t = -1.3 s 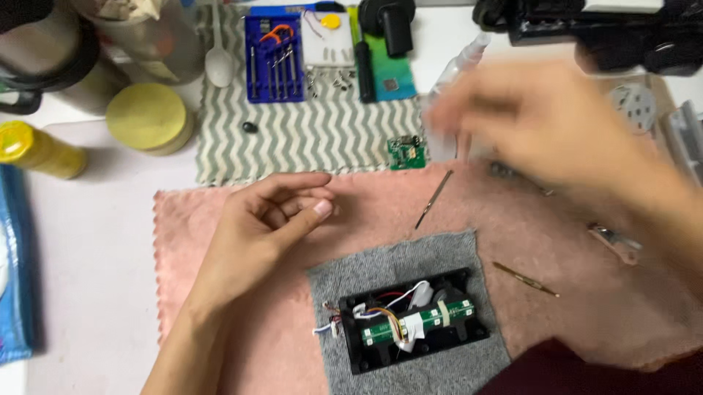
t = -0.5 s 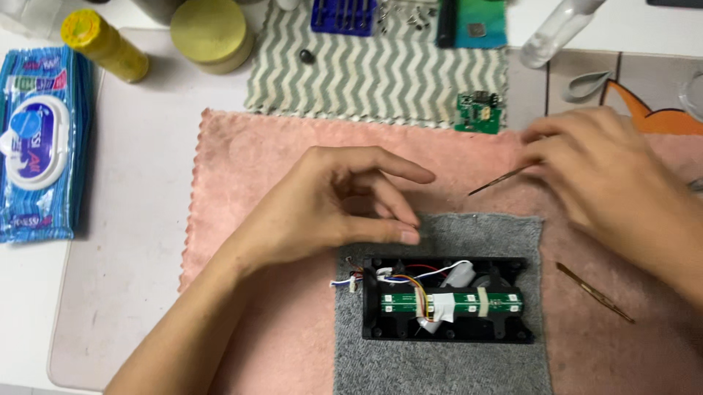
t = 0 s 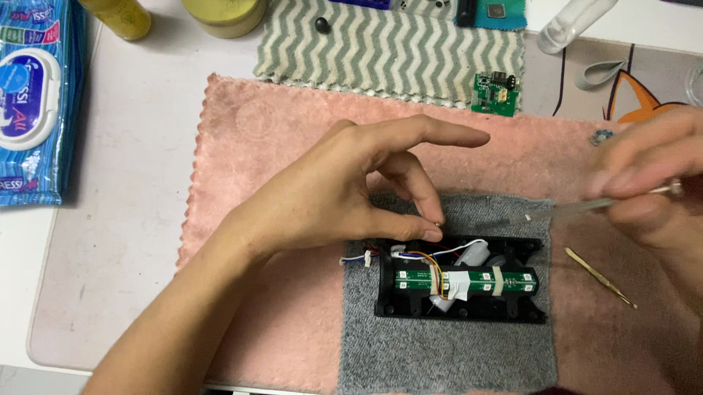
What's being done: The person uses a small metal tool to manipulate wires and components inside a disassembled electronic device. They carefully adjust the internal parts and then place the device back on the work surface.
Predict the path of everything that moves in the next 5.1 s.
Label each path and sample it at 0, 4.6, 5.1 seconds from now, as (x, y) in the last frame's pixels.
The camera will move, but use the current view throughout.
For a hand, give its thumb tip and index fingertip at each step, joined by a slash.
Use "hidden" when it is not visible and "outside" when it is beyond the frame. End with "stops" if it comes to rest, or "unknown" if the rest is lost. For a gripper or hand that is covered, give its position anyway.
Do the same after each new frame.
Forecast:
left hand: (439, 240)/(484, 142) (414, 293)/(429, 259) (412, 292)/(427, 262)

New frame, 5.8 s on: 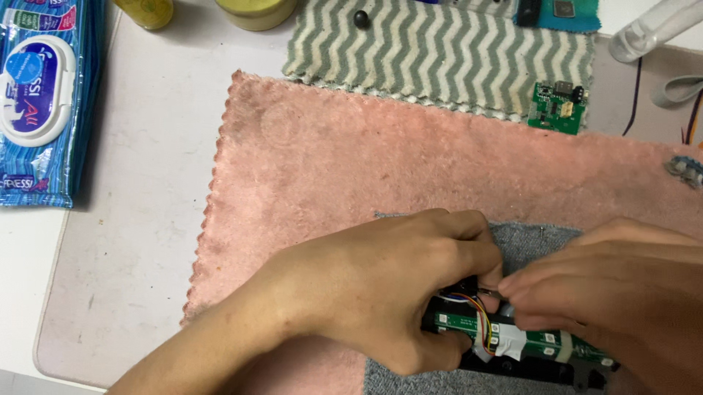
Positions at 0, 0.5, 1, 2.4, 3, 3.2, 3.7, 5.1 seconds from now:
small metal precision screwdriver: (493, 293) (493, 297) (489, 294) (632, 290) (598, 320) (593, 312) (591, 306) (595, 286)
left hand: (455, 347)/(486, 300) (456, 351)/(480, 300) (451, 353)/(479, 307) (444, 358)/(495, 313) (441, 365)/(496, 300) (427, 375)/(493, 294) (420, 385)/(489, 300) (455, 386)/(482, 259)
right hand: (545, 361)/(508, 318) outside/(505, 303) (549, 374)/(497, 309) (643, 290)/(614, 179) (534, 375)/(525, 305) (526, 360)/(525, 290) (528, 359)/(526, 299) (523, 338)/(526, 282)

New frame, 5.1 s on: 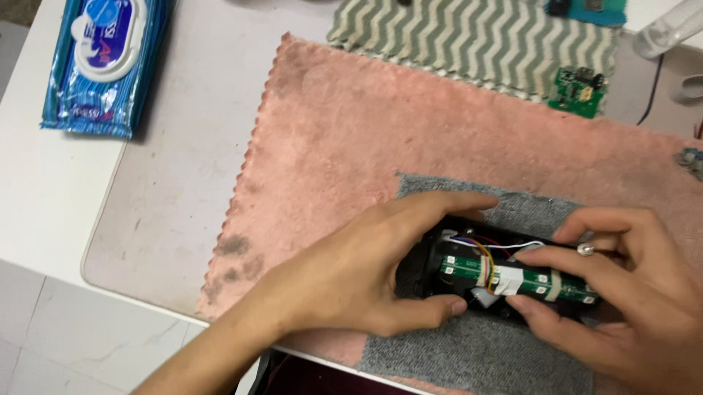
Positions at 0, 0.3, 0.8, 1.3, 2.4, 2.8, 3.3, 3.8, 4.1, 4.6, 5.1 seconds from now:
small metal precision screwdriver: (595, 251) (590, 256) (590, 283) (588, 269) (589, 274) (590, 273) (585, 267) (592, 260) (588, 257) (591, 253) (588, 258)
left hand: (458, 307)/(493, 198) (466, 302)/(483, 201) (480, 281)/(484, 216) (466, 295)/(480, 214) (460, 304)/(447, 227) (464, 296)/(452, 231) (465, 296)/(454, 225) (464, 299)/(455, 226) (463, 297)/(459, 226) (451, 288)/(477, 212) (448, 282)/(481, 209)
right hand: (522, 298)/(531, 247) (517, 306)/(523, 255) (532, 298)/(521, 281) (516, 309)/(520, 262) (521, 314)/(521, 259) (520, 315)/(519, 261) (514, 313)/(521, 259) (518, 314)/(522, 255) (511, 310)/(519, 253) (514, 304)/(521, 254) (511, 300)/(522, 251)

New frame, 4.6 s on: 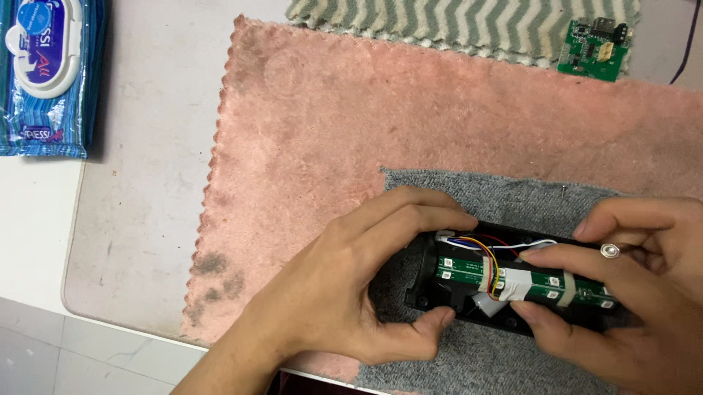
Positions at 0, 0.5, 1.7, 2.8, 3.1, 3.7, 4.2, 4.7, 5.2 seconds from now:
small metal precision screwdriver: (615, 250) (612, 256) (603, 252) (659, 241) (661, 234) (639, 240) outside outside outside
open black device housing with green LED board and wires: (517, 279) (516, 280) (519, 284) (523, 279) (523, 277) (513, 281) (535, 289) stops
left hand: (444, 317)/(472, 227) (440, 311)/(476, 223) (439, 303)/(462, 236) (444, 328)/(462, 223) (439, 329)/(455, 222) (445, 318)/(472, 223) (479, 325)/(487, 235) (468, 326)/(474, 241) (476, 330)/(477, 240)
right hand: (526, 309)/(531, 252) (522, 304)/(533, 250) (533, 306)/(535, 252) (556, 285)/(569, 234) (558, 277)/(570, 230) (536, 296)/(561, 233) outside outside (696, 332)/outside

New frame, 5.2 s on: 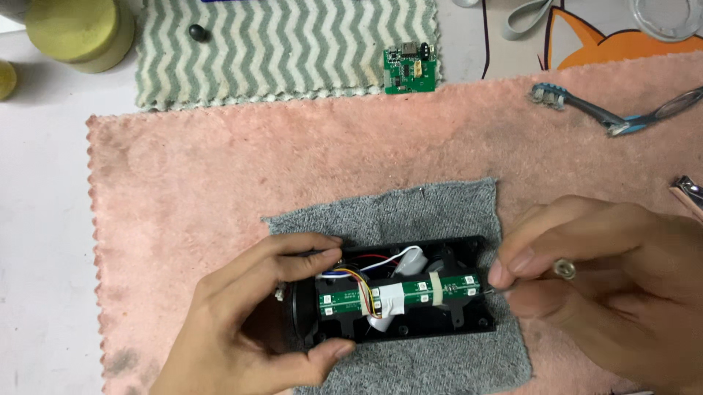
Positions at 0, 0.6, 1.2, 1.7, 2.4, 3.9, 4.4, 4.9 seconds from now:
small metal precision screwdriver: (527, 280) (527, 287) (396, 248) (370, 269) (377, 255) (370, 238) hidden hidden
open black device housing with green LED board and wires: (392, 293) (393, 296) (367, 315) (358, 318) (349, 322) (333, 327) (369, 308) (380, 305)
left hand: (352, 349)/(339, 264) (350, 352)/(337, 268) (328, 359)/(319, 269) (323, 363)/(320, 270) (318, 364)/(313, 274) (309, 366)/(306, 283) (322, 360)/(317, 273) (330, 354)/(321, 275)
right hand: (521, 290)/(525, 261) (517, 295)/(532, 268) (405, 267)/(382, 235) (370, 280)/(361, 260) (360, 258)/(370, 247) (370, 252)/(395, 227) (356, 280)/(435, 244) (338, 287)/(400, 246)

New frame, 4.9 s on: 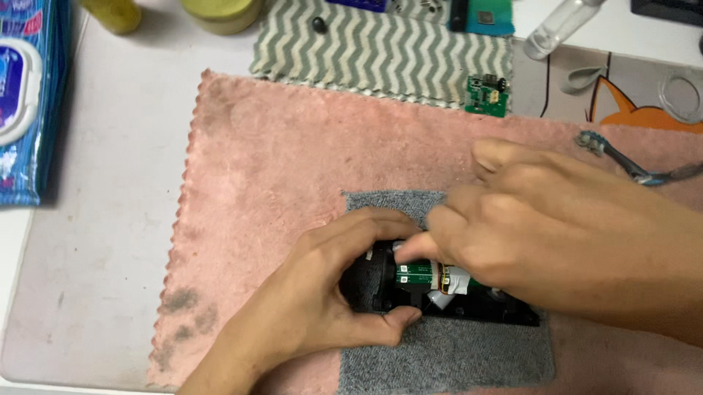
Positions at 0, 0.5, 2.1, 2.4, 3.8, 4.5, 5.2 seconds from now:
small metal precision screwdriver: hidden hidden (513, 322) (499, 357) (509, 327) (532, 311) hidden
open black device housing with green LED board and wires: (459, 280) (464, 288) (457, 293) (448, 305) (451, 294) (472, 275) (453, 296)
left hand: (413, 314)/(418, 242) (423, 315)/(427, 236) (438, 321)/(428, 248) (436, 314)/(418, 258) (433, 282)/(424, 239) (431, 312)/(423, 238) (415, 336)/(413, 244)
right hand: (413, 263)/(472, 238) (414, 264)/(476, 258) (515, 318)/(516, 306) (537, 372)/(507, 332) (504, 354)/(507, 296) (530, 314)/(527, 304) (473, 237)/(444, 240)

